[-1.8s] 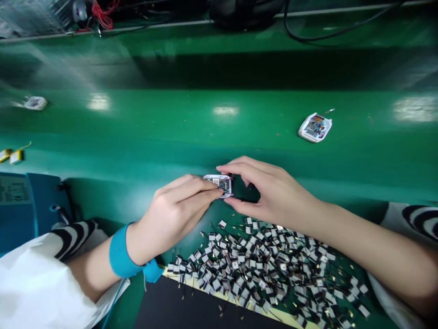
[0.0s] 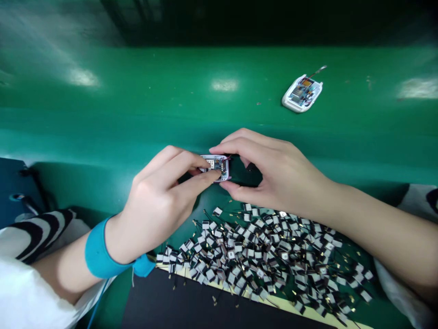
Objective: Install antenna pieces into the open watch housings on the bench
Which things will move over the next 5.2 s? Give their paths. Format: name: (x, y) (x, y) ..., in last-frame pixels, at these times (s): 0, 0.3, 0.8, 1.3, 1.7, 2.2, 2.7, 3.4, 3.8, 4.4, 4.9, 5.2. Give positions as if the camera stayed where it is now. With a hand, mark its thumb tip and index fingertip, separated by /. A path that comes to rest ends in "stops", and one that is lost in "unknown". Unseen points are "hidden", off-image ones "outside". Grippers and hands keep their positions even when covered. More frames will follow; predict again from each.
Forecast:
black pressing tool: hidden hidden hidden hidden hidden hidden hidden (234, 153) (278, 155) (240, 169) (235, 181) (233, 182)
left hand: (208, 180)/(225, 180) (207, 181)/(225, 181) (205, 178)/(224, 178) (208, 179)/(223, 176) (208, 181)/(223, 175) (209, 180)/(222, 176) (210, 179)/(224, 176) (213, 178)/(221, 178) (216, 179)/(224, 179) (208, 181)/(214, 182) stops
right hand: (227, 179)/(211, 160) (227, 178)/(211, 160) (227, 179)/(214, 161) (224, 180)/(214, 161) (225, 181)/(215, 160) (225, 179)/(216, 159) (225, 180)/(215, 158) (227, 180)/(217, 150) (257, 158)/(237, 137) (238, 176)/(241, 171) (230, 181)/(235, 182) (234, 176)/(236, 189)

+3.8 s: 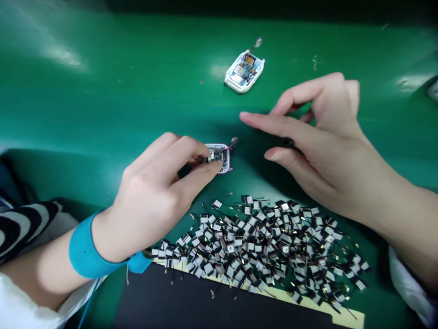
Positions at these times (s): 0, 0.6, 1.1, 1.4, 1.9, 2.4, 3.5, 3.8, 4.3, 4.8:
purple open watch housing: (216, 159) (214, 159) (212, 161) (213, 161) (213, 162) (221, 164) (234, 163) (233, 162) (240, 162) (244, 152)
black pressing tool: (287, 143) (247, 158) (240, 171) (237, 173) (242, 165) (332, 92) hidden hidden hidden hidden
left hand: (217, 169)/(225, 170) (208, 171)/(214, 173) (208, 172)/(214, 173) (209, 171)/(216, 172) (209, 170)/(217, 172) (209, 178)/(228, 155) (228, 177)/(255, 114) (225, 178)/(243, 106) (230, 179)/(236, 118) (238, 176)/(216, 122)
right hand: (263, 147)/(242, 123) (243, 165)/(248, 160) (234, 171)/(240, 172) (238, 166)/(241, 180) (235, 167)/(253, 181) (291, 111)/(312, 111) (251, 157)/(241, 160) (243, 152)/(241, 157) (246, 145)/(233, 147) (242, 125)/(238, 133)

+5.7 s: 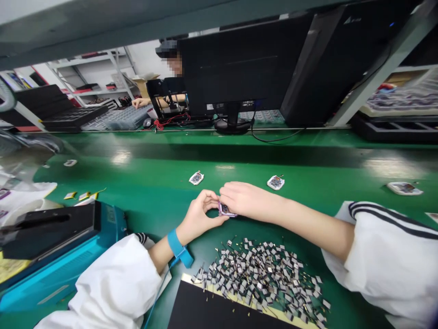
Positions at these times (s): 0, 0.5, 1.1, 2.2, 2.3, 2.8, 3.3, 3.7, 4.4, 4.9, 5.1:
purple open watch housing: (227, 209) (215, 207) (219, 212) (215, 207) (181, 180) (171, 177) stops
white open watch housing: (196, 178) (196, 178) (196, 178) (196, 178) (198, 178) (201, 176) (234, 215) (235, 216) (237, 216) stops
small antenna piece with wire: hidden hidden hidden hidden hidden hidden (231, 239) (235, 236) (237, 216) stops
left hand: (228, 219)/(216, 201) (217, 218)/(206, 201) (221, 223)/(211, 206) (217, 216)/(205, 202) (185, 187)/(174, 181) (186, 192)/(186, 182) (231, 241)/(234, 240) (232, 236)/(236, 236) (235, 222)/(238, 220) stops
right hand: (224, 203)/(227, 203) (212, 204)/(215, 202) (217, 207)/(219, 207) (220, 204)/(218, 207) (208, 176)/(196, 174) (201, 187)/(202, 177) (236, 208)/(233, 207) (243, 229)/(237, 206) (242, 223)/(235, 209) (243, 223)/(237, 213) (243, 223)/(237, 214)

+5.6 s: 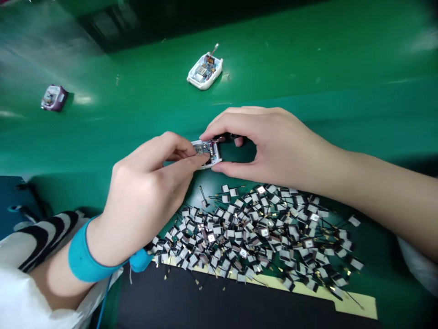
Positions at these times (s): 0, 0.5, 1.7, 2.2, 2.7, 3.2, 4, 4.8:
white open watch housing: (207, 154) (207, 153) (203, 155) (202, 156) (205, 156) (201, 157) (215, 162) hidden
black pressing tool: (227, 137) (229, 137) (221, 144) (216, 154) (219, 152) (271, 50) (232, 158) (242, 124)
left hand: (197, 165)/(210, 160) (202, 169)/(213, 161) (203, 166)/(205, 163) (203, 162)/(199, 166) (200, 167)/(212, 165) (197, 171)/(210, 136) (222, 185)/(227, 88) unknown
right hand: (216, 163)/(204, 146) (215, 163)/(204, 146) (214, 152)/(227, 154) (210, 159)/(225, 162) (210, 153)/(236, 162) (238, 97)/(252, 99) (221, 159)/(231, 158) (227, 122)/(215, 134)

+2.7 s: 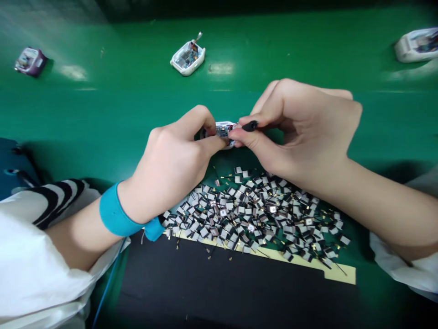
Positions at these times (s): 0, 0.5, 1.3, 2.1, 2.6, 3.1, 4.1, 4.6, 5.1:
white open watch housing: (225, 134) (225, 134) (244, 134) (255, 114) (253, 123) (249, 132) (53, 53) stops
white open watch housing: (188, 58) (188, 58) (188, 58) (188, 58) (188, 58) (188, 58) (140, 54) (216, 138) (221, 140)
black pressing tool: (247, 127) (323, 24) (257, 135) (287, 92) (294, 109) (270, 117) (251, 128) (246, 131) (259, 123)
left hand: (220, 144)/(227, 146) (218, 147)/(234, 114) (245, 159)/(274, 56) unknown
right hand: (239, 127)/(261, 138) (278, 71)/(291, 74) (250, 132)/(253, 136) (275, 87)/(254, 102) (264, 105)/(263, 125) (252, 107)/(253, 121) (146, 57)/(142, 48) (233, 150)/(224, 134) (239, 128)/(225, 122)

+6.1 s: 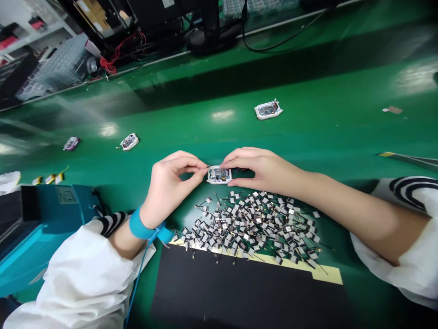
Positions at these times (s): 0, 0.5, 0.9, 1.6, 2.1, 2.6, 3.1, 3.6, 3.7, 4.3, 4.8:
white open watch housing: (219, 175) (224, 174) (224, 173) (226, 174) (226, 174) (227, 174) (224, 174) (221, 175) (221, 175) (221, 176) (229, 178)
black pressing tool: (241, 166) (241, 168) (241, 167) (240, 166) (241, 166) (241, 166) (247, 161) (233, 172) (233, 172) (233, 172) (255, 146)
small antenna piece with wire: (207, 169) (223, 171) (222, 174) (222, 173) (223, 173) (223, 173) (221, 173) hidden hidden hidden hidden
left hand: (207, 171)/(207, 170) (220, 180)/(226, 176) (219, 181)/(225, 178) (222, 181)/(226, 179) (222, 181)/(226, 178) (222, 180)/(227, 179) (223, 181)/(225, 179) (220, 180)/(218, 186) (220, 179)/(216, 188) (219, 179)/(221, 183) (223, 188)/(235, 164)
right hand: (229, 184)/(220, 170) (229, 183)/(220, 168) (229, 182)/(221, 169) (230, 181)/(221, 172) (230, 181)/(223, 171) (230, 181)/(222, 172) (238, 167)/(237, 161) (228, 177)/(234, 176) (228, 177)/(232, 176) (226, 173)/(240, 180) (241, 156)/(245, 158)

